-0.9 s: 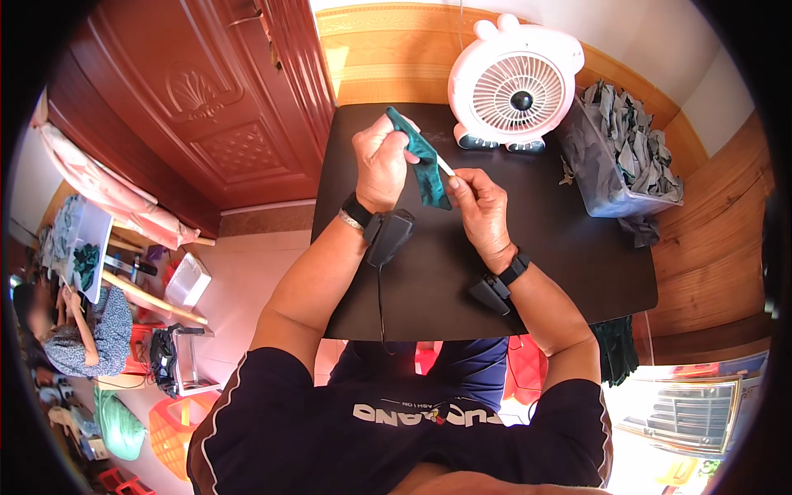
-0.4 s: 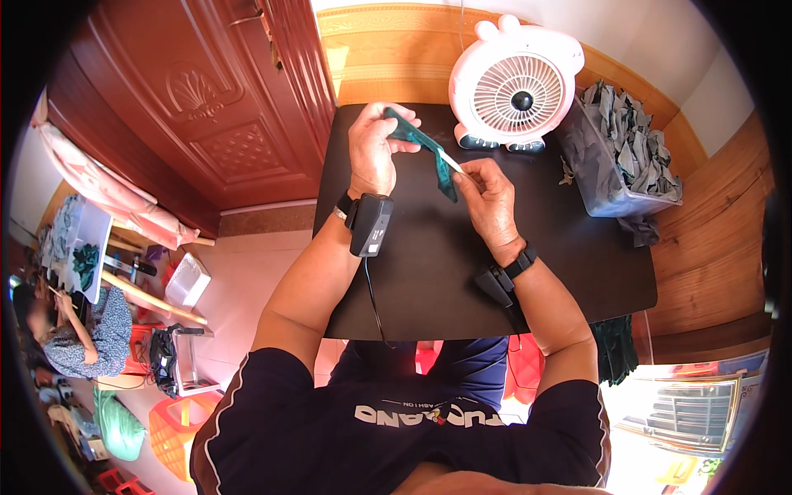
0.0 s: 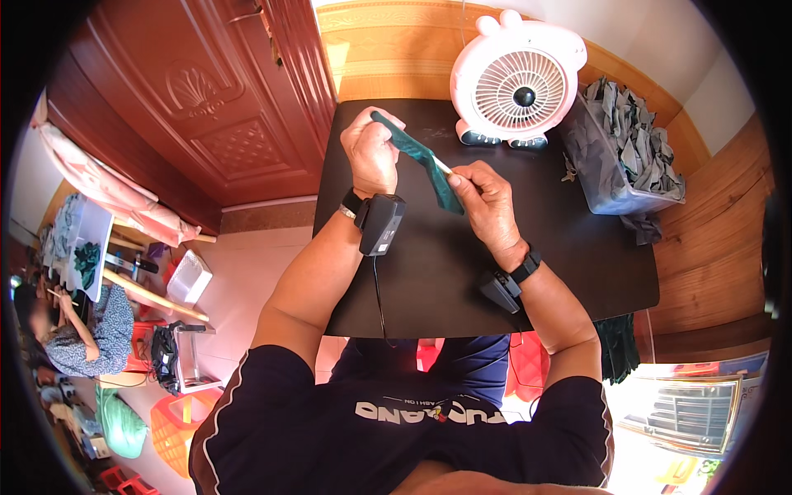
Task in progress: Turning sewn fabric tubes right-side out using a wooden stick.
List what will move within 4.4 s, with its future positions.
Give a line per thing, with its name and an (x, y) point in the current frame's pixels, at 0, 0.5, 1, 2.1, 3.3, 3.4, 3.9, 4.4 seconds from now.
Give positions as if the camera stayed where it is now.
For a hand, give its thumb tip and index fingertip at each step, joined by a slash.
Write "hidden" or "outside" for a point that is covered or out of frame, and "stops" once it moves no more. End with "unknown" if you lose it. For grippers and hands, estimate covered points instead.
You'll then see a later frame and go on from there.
dark green velvet fabric tube: (421, 155) (415, 152) (418, 150) (457, 160) (459, 169) (459, 173) (480, 167) (497, 150)
thin wooden stick: (443, 166) (435, 170) (440, 167) (510, 135) (527, 134) (504, 156) (546, 151) (565, 147)
left hand: (383, 128)/(396, 127) (382, 122)/(395, 121) (390, 126)/(402, 127) (444, 159)/(452, 156) (443, 152)/(443, 156) (448, 156)/(447, 160) (457, 191)/(447, 201) (454, 170)/(452, 180)
right hand: (454, 176)/(454, 173) (439, 185)/(438, 188) (447, 177)/(441, 176) (452, 175)/(463, 152) (470, 159)/(472, 149) (465, 163)/(466, 153) (520, 131)/(519, 123) (541, 125)/(538, 123)

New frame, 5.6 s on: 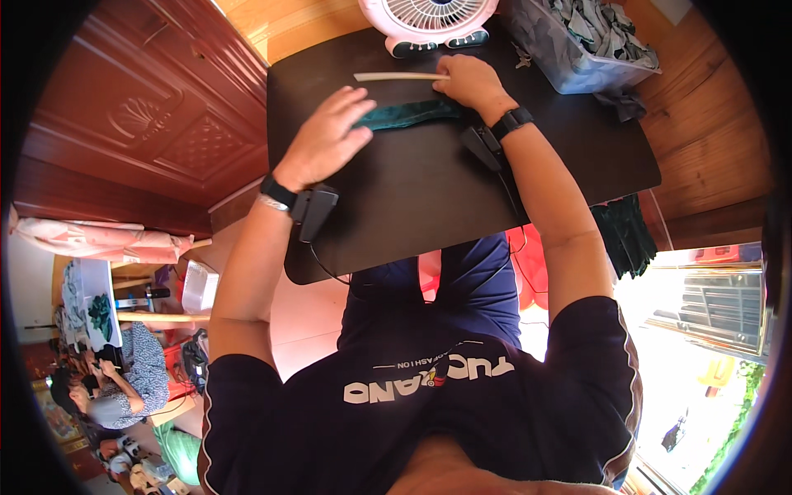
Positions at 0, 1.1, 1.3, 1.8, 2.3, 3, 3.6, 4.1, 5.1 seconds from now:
dark green velvet fabric tube: (406, 115) (383, 140) (373, 151) (347, 194) (367, 200) (346, 220) (360, 253) (381, 263) (386, 243)
thin wooden stick: (406, 75) (432, 142) stops
left hand: (364, 132)/(365, 106) (353, 205)/(344, 156) (343, 212)/(337, 167) (304, 251)/(309, 220) (330, 223)/(341, 192) (274, 274)/(261, 238) (325, 272)/(329, 249) (331, 282)/(325, 239) (339, 251)/(346, 242)
right hand: (436, 80)/(441, 72) (421, 152)/(443, 110) (430, 176)/(453, 132) (346, 266)/(349, 212) (339, 280)/(334, 236) (385, 263)/(379, 213) (414, 251)/(406, 237) (426, 231)/(419, 234) (433, 211)/(427, 213)

